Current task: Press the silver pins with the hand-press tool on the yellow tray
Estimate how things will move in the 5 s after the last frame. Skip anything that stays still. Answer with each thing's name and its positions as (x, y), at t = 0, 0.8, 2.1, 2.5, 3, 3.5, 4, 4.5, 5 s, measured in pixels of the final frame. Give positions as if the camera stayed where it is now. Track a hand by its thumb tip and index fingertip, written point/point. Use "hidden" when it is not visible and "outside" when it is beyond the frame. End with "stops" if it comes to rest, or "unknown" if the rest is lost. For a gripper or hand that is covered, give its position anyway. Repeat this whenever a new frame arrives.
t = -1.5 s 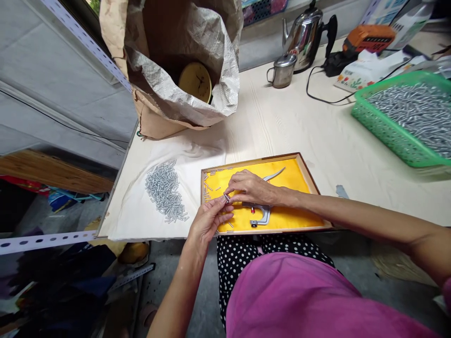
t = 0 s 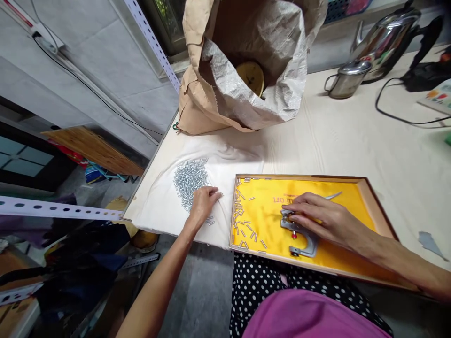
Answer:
silver hand-press pliers: (306, 230) (306, 230) (306, 230) (306, 230) (306, 230) (304, 221) (305, 220) (304, 222) (301, 224)
small silver pin: hidden hidden hidden (214, 185) (265, 223) (297, 240) (300, 239) (296, 244) (296, 247)
left hand: (219, 194)/(219, 191) (215, 194)/(218, 194) (217, 193)/(220, 197) (214, 186)/(216, 188) (273, 225)/(263, 227) (305, 238)/(293, 241) (305, 239)/(296, 244) (298, 242)/(291, 251) (298, 245)/(292, 255)
right hand: (296, 217)/(283, 210) (300, 207)/(289, 202) (306, 201)/(295, 197) (314, 201)/(301, 197) (346, 242)/(329, 234) (333, 235)/(334, 238) (333, 233)/(334, 236) (335, 233)/(333, 238) (327, 194)/(319, 197)

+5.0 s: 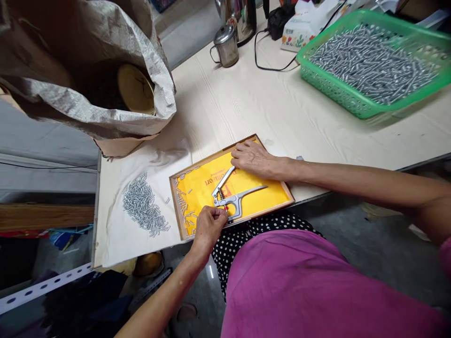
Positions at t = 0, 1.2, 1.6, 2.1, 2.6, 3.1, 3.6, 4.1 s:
silver hand-press pliers: (233, 193) (240, 197) (237, 196) (230, 201) (229, 201) (229, 200) (228, 197) (220, 190)
small silver pin: hidden hidden hidden hidden hidden hidden (183, 197) (212, 205)
left hand: (227, 213)/(227, 222) (254, 200)/(246, 180) (250, 198)/(242, 190) (218, 192)/(214, 183) (167, 204)/(171, 206) (164, 206)/(168, 205) (184, 200)/(184, 200) (212, 208)/(214, 208)
right hand: (236, 163)/(235, 167) (252, 199)/(238, 177) (249, 194)/(250, 187) (248, 202)/(239, 181) (249, 202)/(240, 181) (248, 202)/(242, 182) (245, 199)/(245, 190) (239, 183)/(242, 187)

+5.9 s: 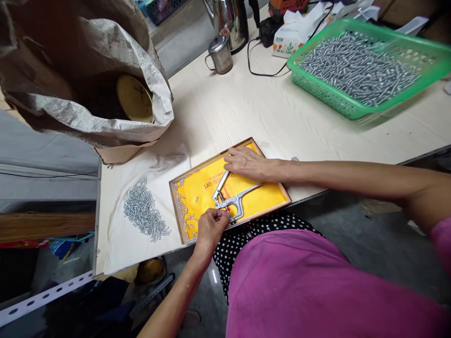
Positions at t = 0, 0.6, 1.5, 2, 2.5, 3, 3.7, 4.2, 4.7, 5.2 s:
left hand: (230, 213)/(229, 221) (230, 213)/(228, 222) (230, 212)/(229, 222) (241, 195)/(235, 177) (241, 194)/(238, 185) (239, 201)/(242, 200) (220, 208)/(221, 209) (154, 212)/(156, 214) (152, 215)/(156, 216) (219, 210)/(217, 214)
right hand: (229, 167)/(229, 170) (225, 163)/(229, 166) (249, 195)/(242, 174) (246, 192)/(241, 179) (245, 191)/(243, 183) (231, 170)/(232, 171) (247, 161)/(251, 163) (240, 171)/(245, 172) (240, 172)/(243, 171) (249, 199)/(252, 202)

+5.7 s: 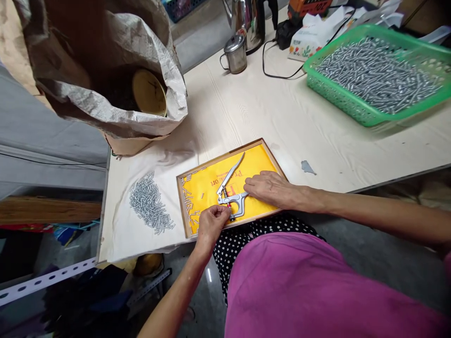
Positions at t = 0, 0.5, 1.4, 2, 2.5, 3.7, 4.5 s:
silver hand-press pliers: (235, 192) (235, 193) (235, 195) (236, 196) (242, 194) (228, 195) (222, 189)
left hand: (234, 208)/(230, 214) (230, 211)/(230, 218) (228, 210)/(228, 215) (228, 212)/(227, 221) (247, 201)/(242, 177) (181, 193)/(184, 191) (160, 205)/(164, 207)
right hand: (250, 191)/(251, 195) (251, 192)/(249, 196) (245, 199)/(242, 177) (248, 198)/(244, 182) (255, 201)/(248, 180) (243, 192)/(245, 195) (238, 187)/(238, 191)

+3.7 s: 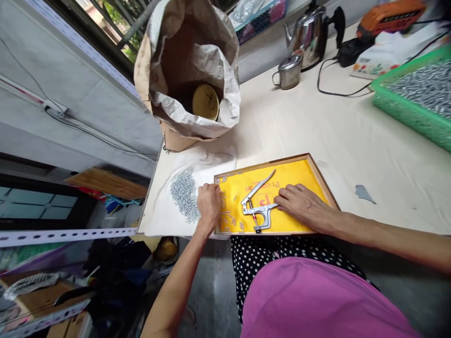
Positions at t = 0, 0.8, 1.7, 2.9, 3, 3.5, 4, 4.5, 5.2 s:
silver hand-press pliers: (261, 202) (257, 194) (279, 190) (268, 197) (267, 197) (267, 197) (273, 198) (268, 197) (259, 199)
left hand: (217, 189)/(218, 189) (195, 196)/(197, 199) (246, 212)/(251, 214) (267, 213)/(260, 216) (267, 213)/(260, 216) (261, 212)/(259, 217) (276, 206)/(274, 184) (271, 201)/(270, 188) (251, 223)/(249, 223)
right hand: (278, 202)/(280, 205) (275, 195)/(274, 200) (295, 193)/(300, 198) (288, 200)/(285, 204) (288, 200)/(284, 203) (283, 203)/(275, 177) (281, 205)/(277, 188) (275, 196)/(271, 190) (278, 198)/(278, 202)

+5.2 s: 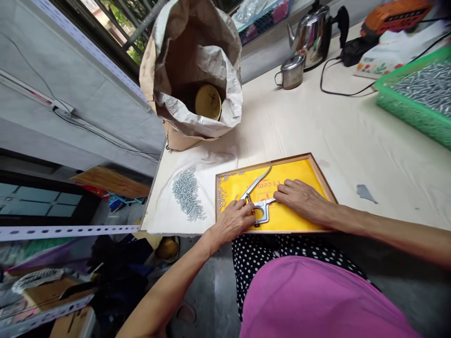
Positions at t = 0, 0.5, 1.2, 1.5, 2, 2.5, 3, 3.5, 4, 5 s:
silver hand-press pliers: (260, 198) (260, 198) (260, 197) (260, 196) (264, 195) (265, 195) (264, 196) (264, 197) (276, 198) (262, 197)
small silver pin: hidden hidden (200, 184) (243, 202) (253, 211) (257, 213) (257, 213) (257, 214) hidden hidden
left hand: (252, 221)/(250, 222) (195, 190)/(197, 189) (201, 184)/(203, 186) (240, 204)/(242, 207) (255, 209)/(249, 211) (261, 211)/(254, 214) (267, 213)/(256, 215) (262, 212)/(255, 219) (282, 202)/(278, 184) (259, 209)/(249, 220)
right hand: (279, 197)/(279, 201) (281, 196)/(281, 200) (280, 195)/(280, 199) (278, 195)/(280, 198) (283, 197)/(283, 202) (285, 201)/(283, 206) (283, 202)/(280, 200) (282, 202)/(280, 185) (282, 205)/(283, 186) (280, 201)/(283, 200)

